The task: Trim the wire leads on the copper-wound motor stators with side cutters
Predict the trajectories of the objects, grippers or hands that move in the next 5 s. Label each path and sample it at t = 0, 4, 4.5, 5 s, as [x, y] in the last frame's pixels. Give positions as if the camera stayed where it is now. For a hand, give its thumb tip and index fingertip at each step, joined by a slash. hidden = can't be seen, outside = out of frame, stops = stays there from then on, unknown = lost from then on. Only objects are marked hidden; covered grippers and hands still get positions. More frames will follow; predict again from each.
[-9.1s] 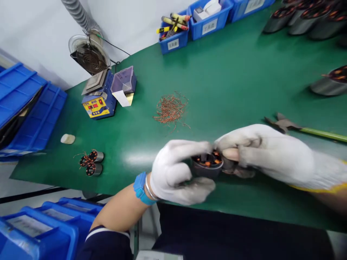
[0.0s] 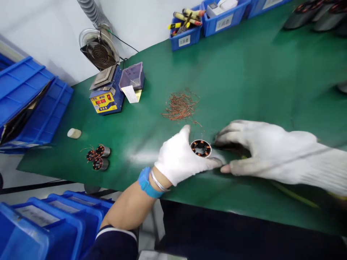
copper-wound motor stator: [201, 149] [204, 158] stops
green-handled side cutters: [285, 190] hidden hidden [256, 149]
left hand: [214, 158]/[187, 124] [204, 150]/[201, 122] [201, 150]/[203, 120] [173, 124]/[168, 105]

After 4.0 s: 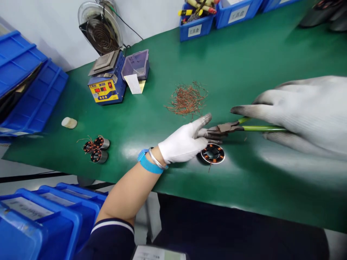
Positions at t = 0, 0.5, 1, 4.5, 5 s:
copper-wound motor stator: [99, 157] [99, 157] [99, 157] [110, 169] [216, 143]
left hand: [213, 145]/[209, 116] [210, 145]/[211, 114] [182, 117]/[176, 96] [123, 163]/[99, 152] [229, 153]/[212, 115]

